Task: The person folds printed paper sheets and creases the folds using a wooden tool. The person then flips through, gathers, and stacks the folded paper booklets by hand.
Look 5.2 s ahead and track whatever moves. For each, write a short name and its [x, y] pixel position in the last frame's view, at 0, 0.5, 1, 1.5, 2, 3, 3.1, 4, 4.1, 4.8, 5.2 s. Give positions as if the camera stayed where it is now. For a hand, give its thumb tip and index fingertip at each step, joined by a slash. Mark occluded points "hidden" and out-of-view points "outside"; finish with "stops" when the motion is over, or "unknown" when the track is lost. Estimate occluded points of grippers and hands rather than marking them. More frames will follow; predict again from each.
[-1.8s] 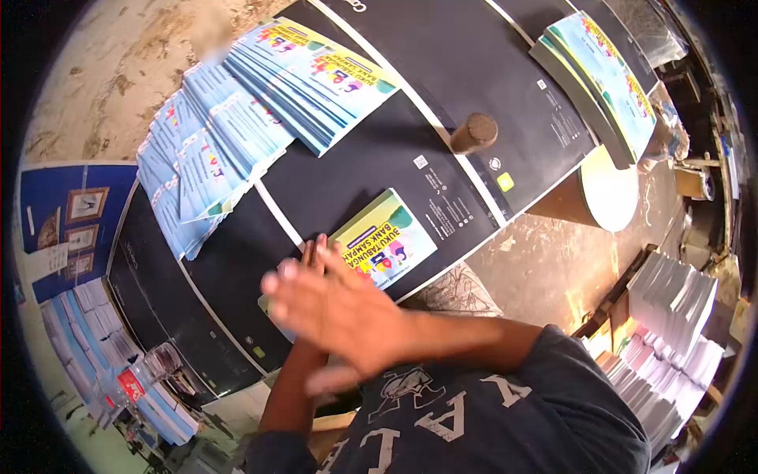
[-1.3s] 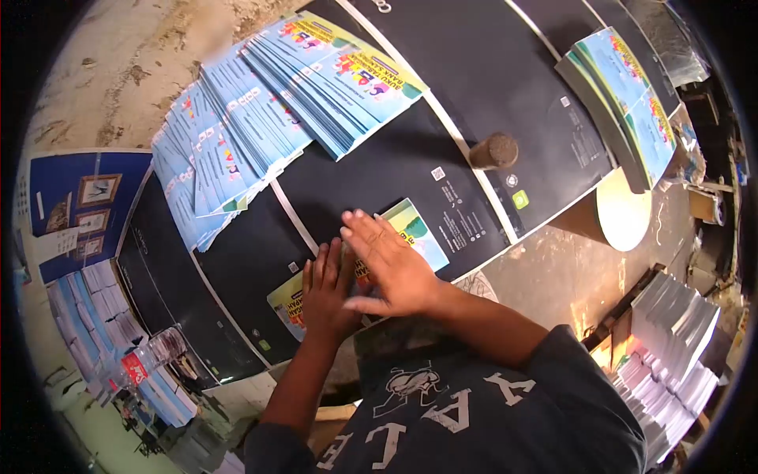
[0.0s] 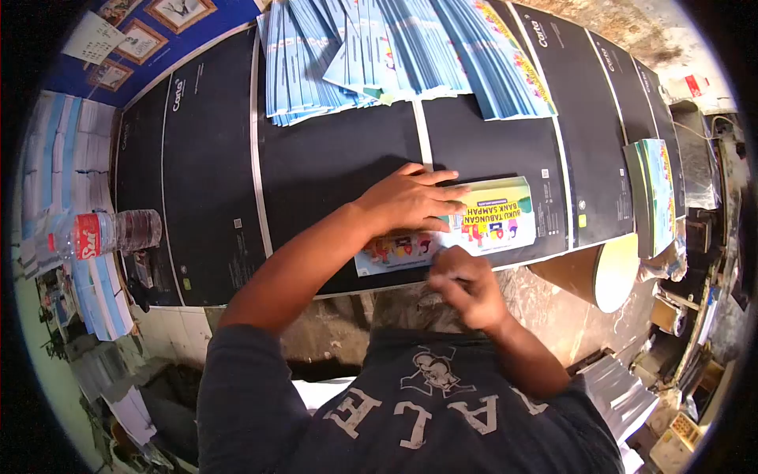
stack of folded yellow and blue booklets: [448, 228] [440, 228] [442, 226] [440, 226] [442, 225] [444, 227] [446, 227] [468, 224] [470, 221] [470, 218] [456, 223]
brown wooden creasing tool: [449, 268] [415, 293] [386, 289] [386, 294] [374, 306] [405, 284] [404, 283] [440, 263] [444, 260] [524, 261] [525, 277]
left hand: [441, 233]/[459, 209] [442, 240]/[459, 217] [442, 231]/[457, 209] [439, 231]/[455, 208] [443, 233]/[457, 210] [435, 234]/[457, 209] [436, 233]/[457, 208] [436, 227]/[473, 205] [435, 226]/[475, 202] [438, 233]/[477, 205] [431, 228]/[460, 202]
right hand: [432, 281]/[442, 286] [384, 322]/[396, 317] [359, 339]/[377, 329] [360, 320]/[372, 314] [349, 328]/[364, 319] [386, 310]/[395, 305] [379, 309]/[396, 303] [454, 280]/[465, 284] [461, 280]/[472, 284] [545, 261]/[543, 253] [569, 312]/[544, 295]

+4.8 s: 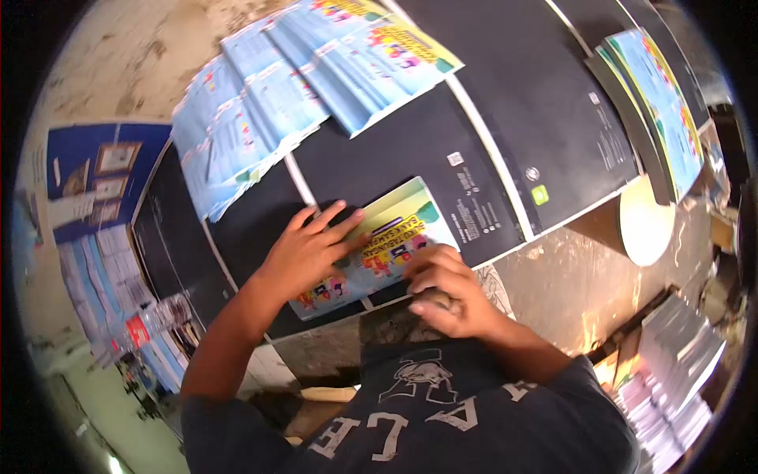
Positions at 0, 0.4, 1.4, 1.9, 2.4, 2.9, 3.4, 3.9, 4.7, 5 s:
stack of folded yellow and blue booklets: [367, 251] [358, 259] [342, 265] stops
brown wooden creasing tool: [429, 288] [370, 336] [321, 334] [296, 346] [319, 339] [294, 339] [295, 338] [293, 343] [311, 327] [313, 332]
left hand: [337, 277]/[368, 237] [337, 270]/[354, 238] [339, 274]/[344, 239] stops
right hand: [415, 304]/[418, 291] [382, 390]/[380, 359] [316, 350]/[336, 341] [294, 366]/[305, 367] [321, 359]/[319, 356] [298, 358]/[294, 355] [293, 358]/[296, 355] [288, 362]/[294, 356] [310, 341]/[314, 343] [312, 343]/[315, 345]

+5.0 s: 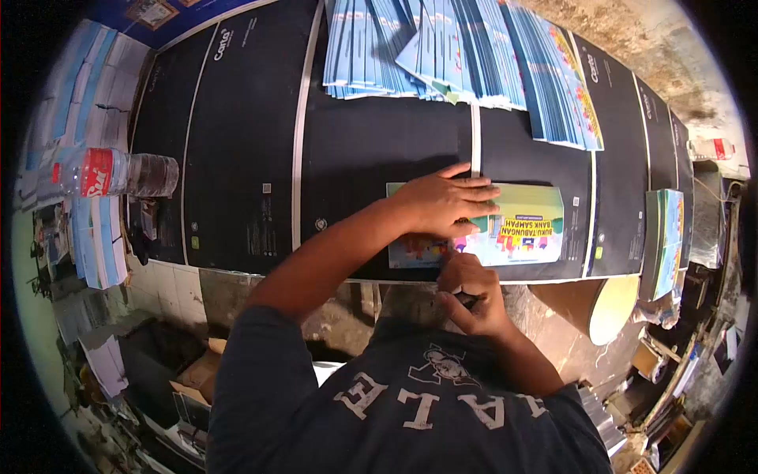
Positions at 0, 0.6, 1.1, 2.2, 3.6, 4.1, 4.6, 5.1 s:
stack of folded yellow and blue booklets: [478, 225] [474, 229] [474, 230] [485, 225] [494, 218] [491, 217] [502, 220] [487, 222]
brown wooden creasing tool: [458, 283] [422, 272] [408, 295] [418, 281] [562, 269] [585, 274] [524, 252] [518, 273]
left hand: [472, 231]/[496, 208] [463, 232]/[486, 206] [465, 238]/[487, 210] [461, 230]/[485, 213] [486, 226]/[479, 194] [483, 223]/[477, 188] [439, 217]/[416, 183] [412, 216]/[388, 213]
right hand: [444, 296]/[453, 298] [407, 292]/[415, 291] [397, 312]/[401, 310] [399, 297]/[408, 296] [562, 288]/[561, 280] [593, 281]/[576, 284] [526, 281]/[512, 278] [531, 272]/[503, 278]

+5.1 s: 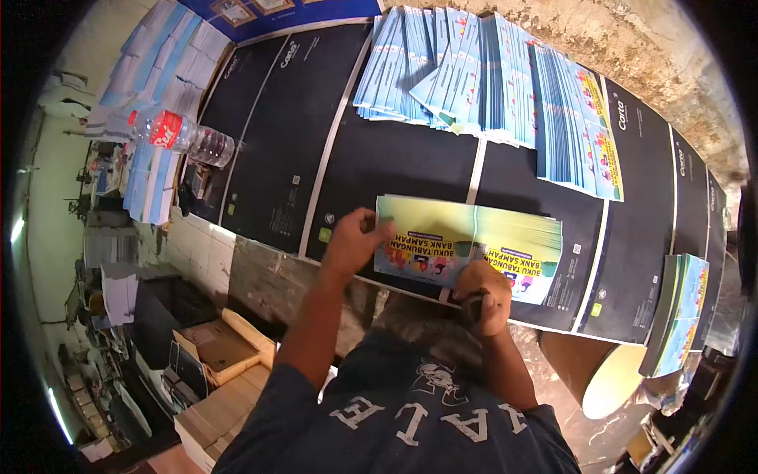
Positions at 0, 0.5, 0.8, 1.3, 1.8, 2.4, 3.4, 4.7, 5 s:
stack of folded yellow and blue booklets: [469, 246] [468, 246] [465, 243] [461, 239] [452, 234] [465, 241] [467, 239] [477, 289] [454, 299]
brown wooden creasing tool: [475, 294] [481, 295] [478, 299] [418, 285] [394, 282] [435, 305] [375, 297] [616, 277] [616, 277]
left hand: [396, 223]/[383, 220] [394, 229]/[388, 223] [392, 227]/[380, 206] [396, 241]/[398, 223] [397, 243]/[396, 222] [397, 246]/[396, 220] [394, 236]/[431, 221] [459, 283]/[470, 272] [430, 296]/[442, 283]
right hand: [484, 293]/[464, 297] [479, 302]/[467, 294] [498, 293]/[466, 289] [421, 274]/[410, 288] [391, 271]/[382, 280] [426, 305]/[407, 304] [367, 307]/[361, 304] [501, 315]/[505, 306] [485, 311]/[479, 307]

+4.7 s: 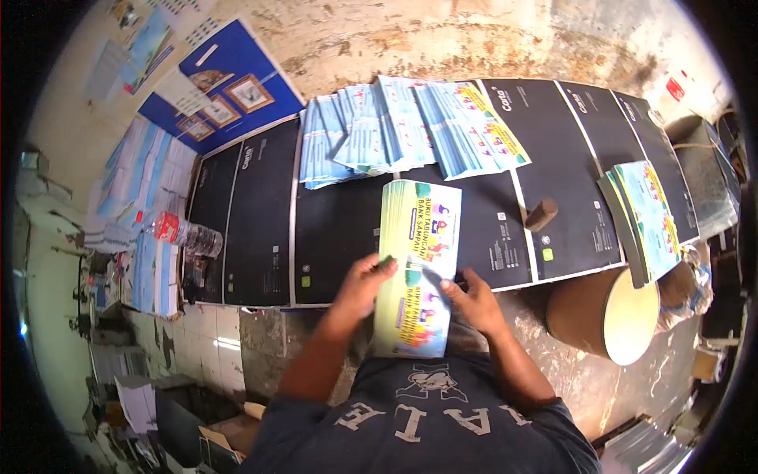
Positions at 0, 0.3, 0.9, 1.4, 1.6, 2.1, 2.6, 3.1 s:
stack of folded yellow and blue booklets: [417, 268] [400, 279] [387, 276] [386, 270] [383, 272] [387, 273] [387, 273] [358, 279]
left hand: [395, 263]/[405, 257] [378, 279]/[386, 270] [353, 278]/[363, 267] [346, 277]/[358, 264] [344, 278]/[356, 263] [349, 276]/[360, 264] [360, 276]/[372, 266] [329, 280]/[340, 269]
right hand: [446, 281]/[453, 278] [425, 278]/[427, 283] [417, 277]/[423, 284] [436, 270]/[439, 278] [433, 272]/[437, 277] [425, 277]/[432, 280] [417, 283]/[425, 281] [451, 269]/[449, 271]

